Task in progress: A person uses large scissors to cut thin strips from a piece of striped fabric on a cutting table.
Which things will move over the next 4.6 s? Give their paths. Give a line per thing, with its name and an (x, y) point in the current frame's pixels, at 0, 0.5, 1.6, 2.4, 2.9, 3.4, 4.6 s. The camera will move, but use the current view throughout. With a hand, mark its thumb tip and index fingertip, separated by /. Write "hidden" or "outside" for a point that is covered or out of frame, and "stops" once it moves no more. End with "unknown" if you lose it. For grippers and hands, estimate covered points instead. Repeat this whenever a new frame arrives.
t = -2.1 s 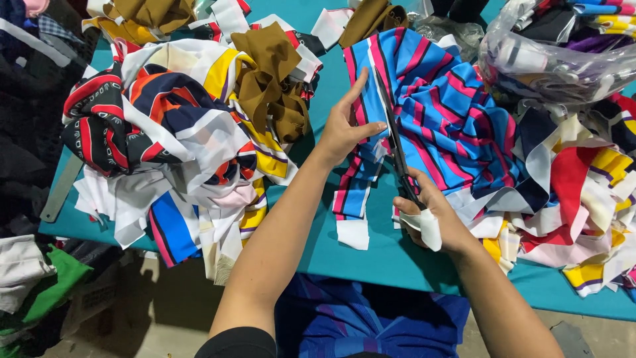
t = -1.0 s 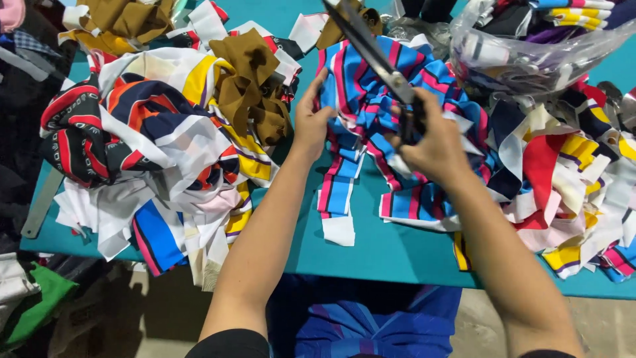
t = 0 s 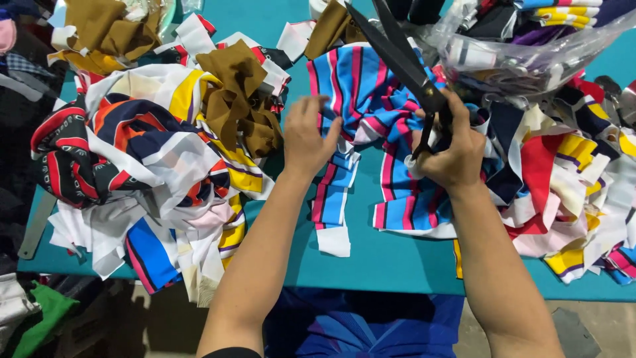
large black scissors: (426, 92) (387, 104) (391, 93) (407, 96) (404, 92) (395, 110) (385, 101)
blue and pink striped fabric: (390, 127) (390, 131) (396, 157) (391, 133) (389, 138) (382, 134) (392, 132)
left hand: (342, 121)/(332, 100) (337, 127)/(345, 121) (368, 158)/(372, 162) (296, 29)/(296, 16) (367, 123)/(372, 98) (321, 138)/(305, 144) (337, 133)/(347, 116)
right hand: (418, 127)/(443, 93) (397, 142)/(398, 99) (389, 136)/(404, 92) (394, 129)/(423, 95) (403, 129)/(421, 90) (387, 146)/(409, 107) (383, 141)/(399, 106)

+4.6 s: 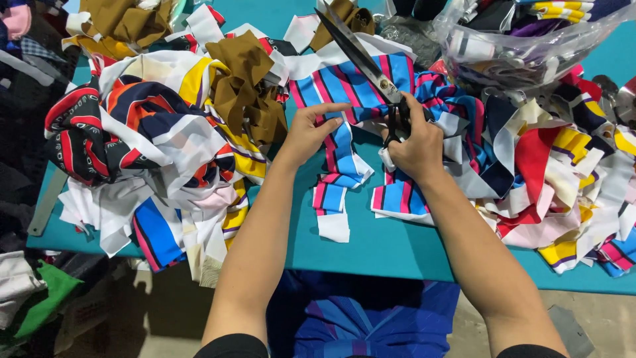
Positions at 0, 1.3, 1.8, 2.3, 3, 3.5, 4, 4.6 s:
large black scissors: (388, 89) (373, 93) (374, 91) (374, 91) (373, 89) (387, 92) (383, 122) (394, 177)
right hand: (385, 129)/(400, 94) (371, 135)/(383, 95) (370, 133)/(382, 94) (369, 131)/(382, 92) (370, 132)/(383, 92) (374, 132)/(392, 95) (383, 161)/(378, 131) (404, 219)/(394, 193)

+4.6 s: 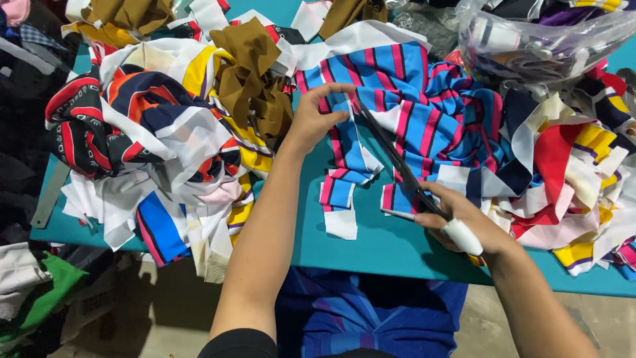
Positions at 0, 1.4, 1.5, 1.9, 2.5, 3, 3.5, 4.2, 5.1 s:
large black scissors: (405, 174) (373, 148) (373, 145) (371, 148) (370, 149) (370, 149) (367, 147) (365, 149) (425, 196)
left hand: (348, 113)/(355, 85) (352, 113)/(337, 61) (353, 107)/(339, 59) (344, 99)/(336, 62) (353, 112)/(341, 63) (354, 112)/(339, 61) (341, 94)/(336, 60) (347, 112)/(337, 61) (311, 70)/(334, 62)
right hand: (416, 218)/(405, 191) (399, 192)/(377, 159) (399, 193)/(379, 158) (396, 194)/(381, 158) (406, 204)/(380, 160) (391, 201)/(377, 160) (382, 201)/(380, 158) (391, 202)/(374, 162) (440, 260)/(427, 193)

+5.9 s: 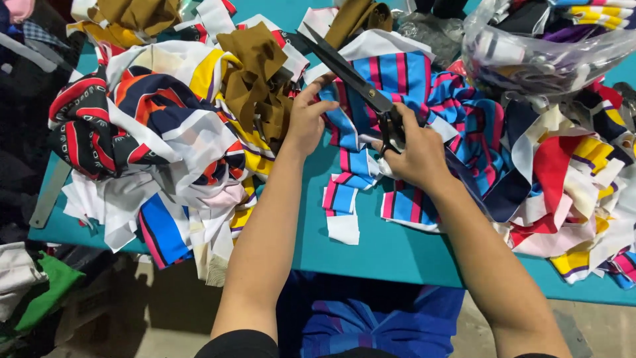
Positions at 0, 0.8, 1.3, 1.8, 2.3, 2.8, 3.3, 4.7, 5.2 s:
large black scissors: (379, 101) (397, 113) (399, 96) (403, 90) (411, 86) (434, 82) (428, 83) (419, 84) (420, 84)
blue and pink striped fabric: (412, 124) (419, 128) (421, 122) (419, 122) (425, 120) (430, 130) (429, 137) stops
left hand: (341, 105)/(336, 72) (350, 109)/(363, 97) (356, 111)/(341, 65) (356, 106)/(345, 110) (375, 206)/(371, 207) (390, 126)/(404, 94) (357, 109)/(336, 96) (358, 113)/(372, 100) (361, 107)/(373, 100)
right hand: (374, 145)/(391, 107) (389, 163)/(405, 121) (387, 144)/(410, 107) (388, 137)/(414, 104) (393, 132)/(423, 100) (404, 126)/(438, 97) (403, 128)/(435, 99) (399, 130)/(430, 99) (400, 129)/(430, 98)

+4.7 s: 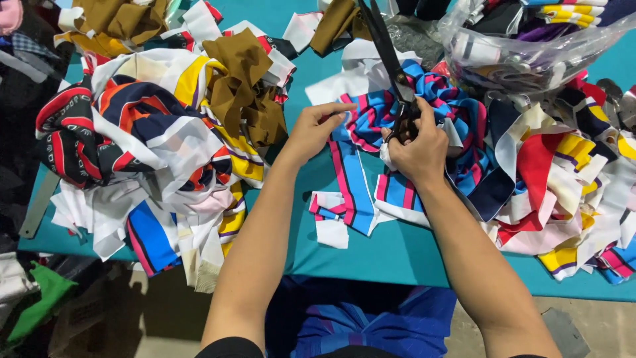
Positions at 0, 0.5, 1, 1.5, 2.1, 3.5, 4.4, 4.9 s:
large black scissors: (401, 86) (402, 85) (408, 90) (404, 156) (374, 156) (354, 148) stops
blue and pink striped fabric: (412, 139) (410, 139) (405, 139) (401, 133) (405, 131) stops
left hand: (342, 115)/(355, 103) (344, 109)/(356, 102) (334, 109)/(345, 91) (331, 105)/(330, 77) (340, 118)/(334, 75) (346, 125)/(323, 72) (349, 132)/(329, 74) (351, 134)/(329, 74)
right hand: (383, 132)/(413, 100) (385, 130)/(412, 99) (383, 137)/(412, 96) (436, 194)/(416, 166) (401, 197)/(384, 178) (372, 196)/(359, 161) (370, 193)/(348, 170) (376, 195)/(360, 160)

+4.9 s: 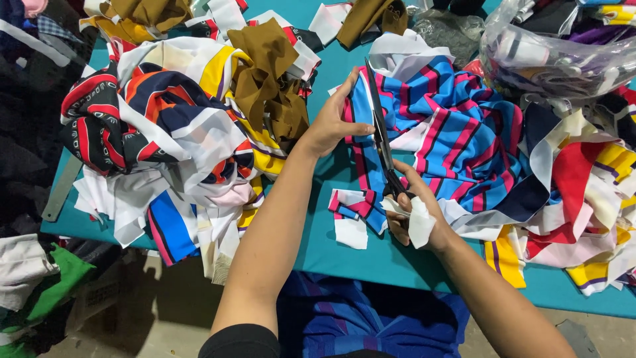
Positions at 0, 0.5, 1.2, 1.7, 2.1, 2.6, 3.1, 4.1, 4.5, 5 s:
left hand: (377, 134)/(356, 70) (375, 128)/(356, 69) (375, 124)/(358, 68) (351, 89)/(345, 60) (362, 110)/(349, 60) (363, 111)/(347, 60) (356, 96)/(349, 60) (364, 111)/(351, 61) (364, 107)/(351, 61) (353, 82)/(348, 83)
right hand: (402, 200)/(384, 162) (390, 198)/(385, 162) (384, 197)/(384, 162) (387, 200)/(381, 165) (396, 202)/(380, 167) (391, 199)/(379, 166) (384, 200)/(382, 165) (388, 200)/(381, 169) (380, 203)/(382, 165) (381, 204)/(381, 166)

